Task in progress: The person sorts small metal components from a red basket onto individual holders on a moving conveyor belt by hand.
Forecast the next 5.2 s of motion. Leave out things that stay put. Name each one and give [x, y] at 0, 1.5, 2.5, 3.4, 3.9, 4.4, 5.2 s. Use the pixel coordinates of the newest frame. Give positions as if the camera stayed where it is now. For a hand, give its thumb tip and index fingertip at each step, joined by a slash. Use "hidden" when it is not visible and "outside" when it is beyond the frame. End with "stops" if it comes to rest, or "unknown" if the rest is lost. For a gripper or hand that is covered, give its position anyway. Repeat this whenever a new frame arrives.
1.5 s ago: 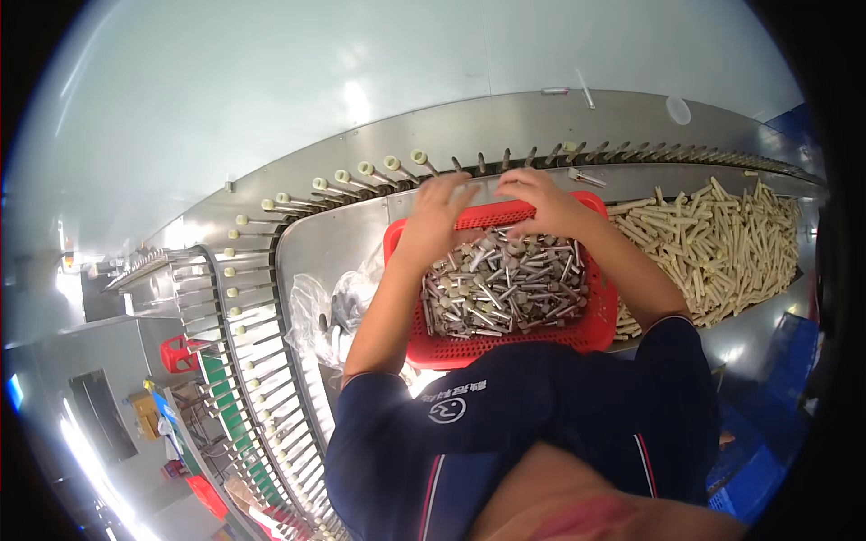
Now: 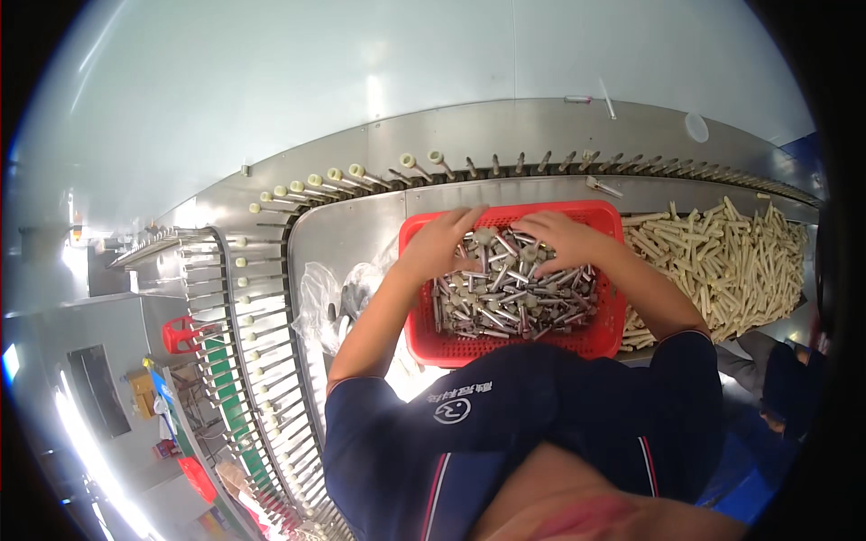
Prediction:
silver tube with pale cap: hidden hidden [508, 210] [477, 137] stops
left hand: [475, 252]/[478, 213] [485, 149]/[480, 145] [509, 214]/[501, 200] [563, 170]/[551, 167] [551, 238]/[544, 207] [516, 164]/[503, 165] [500, 155]/[487, 142]
right hand: [532, 261]/[516, 225] [524, 230]/[512, 213] [526, 195]/[532, 193] [604, 168]/[595, 162] [606, 236]/[607, 212] [551, 197]/[569, 197] [521, 153]/[532, 148]

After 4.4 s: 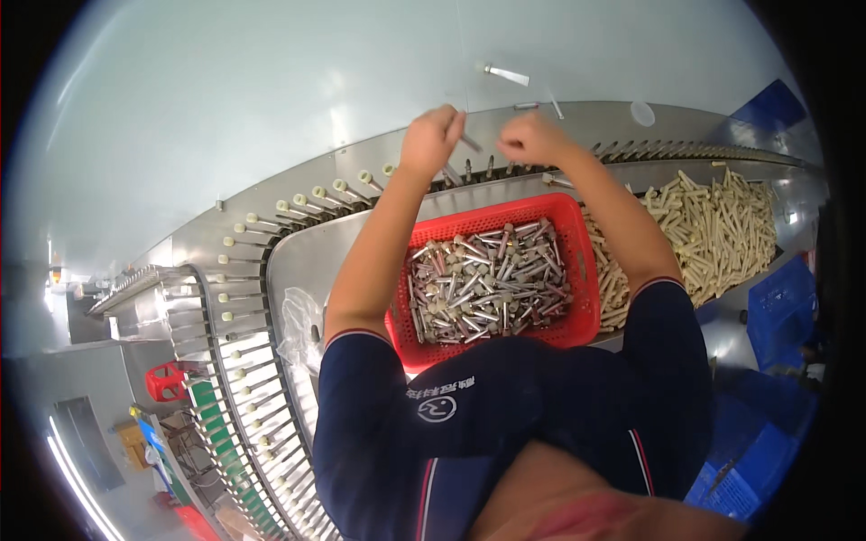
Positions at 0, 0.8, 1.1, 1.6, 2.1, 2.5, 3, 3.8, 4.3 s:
silver tube with pale cap: hidden hidden hidden hidden hidden hidden hidden [438, 135] [422, 161]
left hand: [467, 130]/[457, 135] [454, 131]/[442, 122] [477, 193]/[473, 172] [474, 167]/[463, 150] [508, 264]/[511, 232] [422, 169]/[412, 148] [436, 185]/[422, 179] [400, 143]/[392, 148] [449, 303]/[448, 273]
right hand: [501, 155]/[518, 154] [472, 127]/[480, 122] [503, 179]/[503, 171] [485, 171]/[484, 161] [546, 247]/[532, 221] [459, 177]/[452, 151] [477, 221]/[472, 195] [430, 156]/[438, 142] [436, 179]/[427, 148]

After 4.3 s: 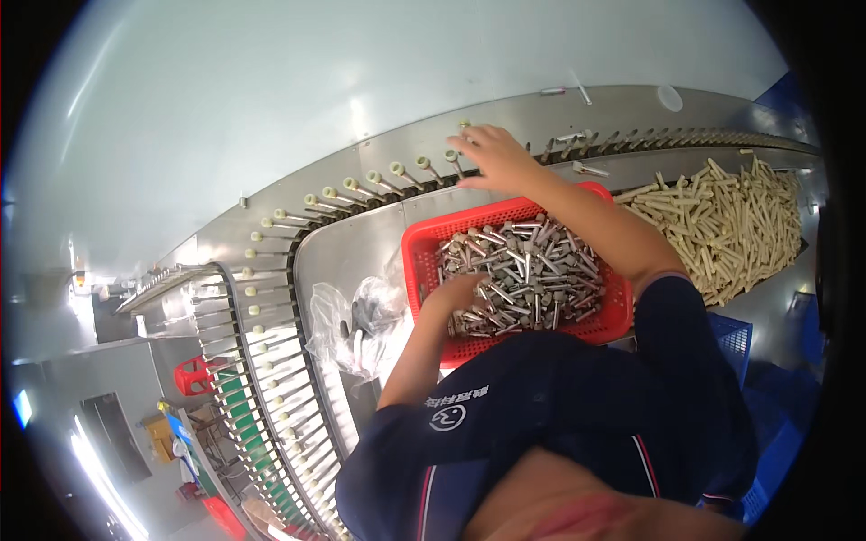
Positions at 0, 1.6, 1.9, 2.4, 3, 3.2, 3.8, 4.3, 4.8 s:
silver tube with pale cap: hidden [464, 152] [455, 173] [455, 173] [455, 173] hidden hidden hidden hidden
silver tube with pale cap: hidden hidden hidden hidden hidden [450, 183] [398, 200] hidden hidden
left hand: [483, 308]/[482, 276] [398, 303]/[389, 287] [402, 309]/[390, 293] [404, 314]/[389, 298] [398, 319]/[386, 304] [407, 321]/[394, 306] [405, 322]/[389, 306] [414, 337]/[396, 322] [419, 334]/[400, 320]
right hand: [470, 182]/[460, 148] [453, 163]/[453, 141] [470, 228]/[456, 198] [497, 256]/[474, 233] [467, 264]/[442, 226] [443, 198]/[436, 166] [444, 195]/[436, 172] [461, 226]/[453, 193] [469, 225]/[454, 192]

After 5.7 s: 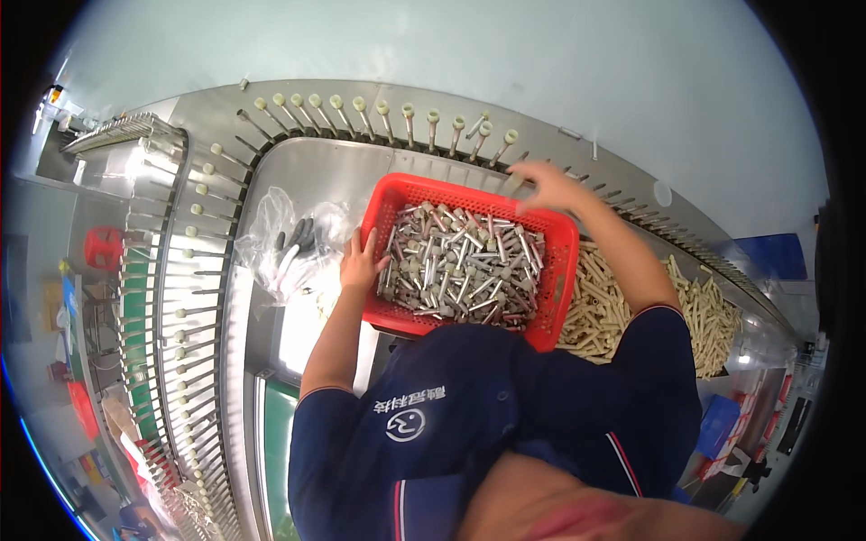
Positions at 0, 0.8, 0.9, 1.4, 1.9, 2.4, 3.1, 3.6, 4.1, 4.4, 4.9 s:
silver tube with pale cap: hidden hidden hidden [506, 176] [586, 136] [599, 142] hidden hidden hidden hidden hidden
silver tube with pale cap: hidden hidden hidden hidden hidden hidden [673, 139] [597, 138] [560, 114] hidden hidden
left hand: [388, 260]/[373, 231] [382, 246]/[367, 217] [384, 246]/[369, 218] [390, 235]/[374, 206] [561, 145]/[570, 124] [579, 188]/[601, 160] [613, 145]/[612, 132] [562, 134]/[561, 120] [551, 177]/[556, 143] [519, 127]/[517, 109] [484, 149]/[482, 126]
right hand: [519, 168]/[526, 157] [502, 142]/[509, 110] [509, 133]/[514, 117] [517, 174]/[510, 154] [579, 132]/[585, 132] [601, 228]/[600, 201] [649, 150]/[651, 147] [587, 139]/[586, 129] [596, 190]/[590, 172] [540, 129]/[546, 113] [545, 177]/[534, 156]

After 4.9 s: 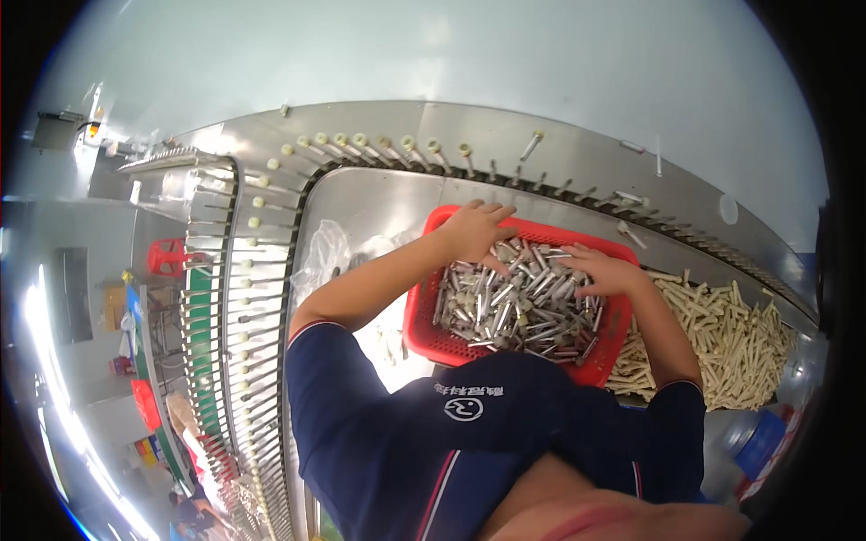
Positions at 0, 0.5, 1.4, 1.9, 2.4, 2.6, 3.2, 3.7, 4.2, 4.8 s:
silver tube with pale cap: hidden hidden hidden hidden hidden hidden hidden [450, 197] [423, 156] [423, 156]
silver tube with dark cap: hidden hidden hidden hidden hidden hidden hidden [386, 124] [399, 151] [399, 151]
left hand: [504, 251]/[504, 221] [401, 151]/[393, 133] [358, 140]/[355, 125] [327, 179]/[321, 171] [356, 181]/[344, 169] [386, 238]/[401, 213] [360, 165]/[351, 148] [404, 130]/[389, 125] [403, 157]/[401, 127] [427, 264]/[440, 227]
right hand: [573, 280]/[563, 252] [423, 170]/[438, 159] [381, 141]/[395, 133] [373, 212]/[367, 174] [392, 164]/[407, 144] [433, 246]/[431, 203] [366, 176]/[369, 151] [439, 202]/[460, 197] [451, 186]/[454, 161] [491, 244]/[492, 226]

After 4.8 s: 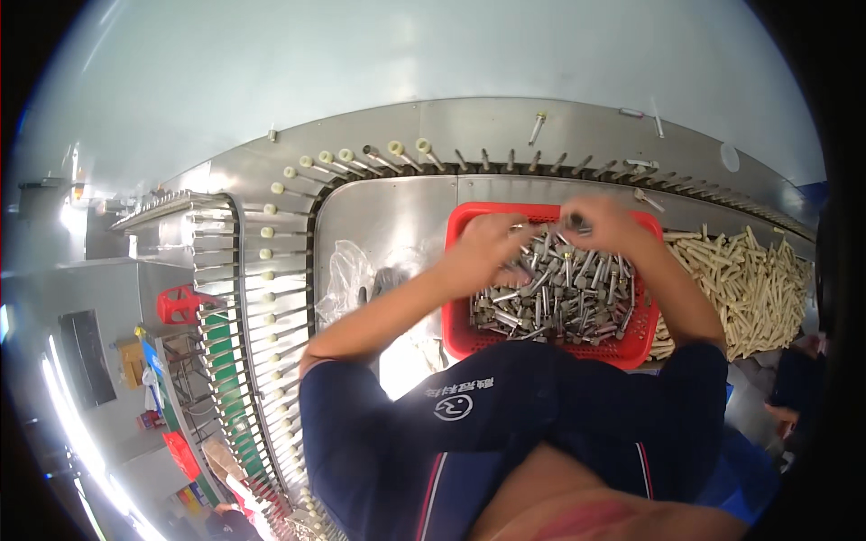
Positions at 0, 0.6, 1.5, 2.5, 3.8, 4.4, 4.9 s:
silver tube with pale cap: [576, 220] [455, 165] hidden hidden hidden hidden hidden
silver tube with pale cap: hidden [414, 155] [432, 195] hidden hidden hidden hidden
left hand: [515, 268]/[525, 226] [424, 163]/[411, 154] [448, 158]/[447, 130] [494, 283]/[494, 265] [517, 159]/[504, 143] [490, 217]/[486, 171] [530, 141]/[516, 131]
right hand: [571, 236]/[570, 217] [455, 176]/[460, 161] [466, 204]/[467, 196] [546, 228]/[555, 220] [535, 162]/[543, 149] [572, 239]/[568, 194] [551, 163]/[563, 156]

